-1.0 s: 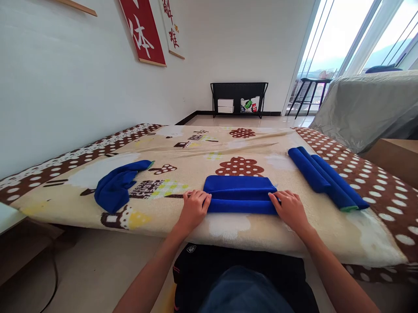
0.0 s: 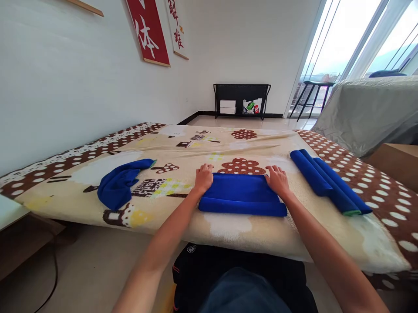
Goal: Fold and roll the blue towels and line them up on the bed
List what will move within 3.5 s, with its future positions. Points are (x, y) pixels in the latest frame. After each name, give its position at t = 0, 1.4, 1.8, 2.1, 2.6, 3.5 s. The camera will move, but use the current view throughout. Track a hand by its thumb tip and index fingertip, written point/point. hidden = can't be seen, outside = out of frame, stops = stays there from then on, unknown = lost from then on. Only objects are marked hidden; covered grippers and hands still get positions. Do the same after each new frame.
left hand: (215, 174)/(217, 168) (213, 202)/(218, 198) (232, 206)/(236, 192) (208, 205)/(216, 192) (209, 198)/(214, 194) (219, 193)/(218, 184)
right hand: (263, 175)/(263, 168) (271, 202)/(264, 197) (255, 206)/(249, 191) (273, 205)/(266, 192) (271, 199)/(266, 197) (263, 194)/(260, 185)

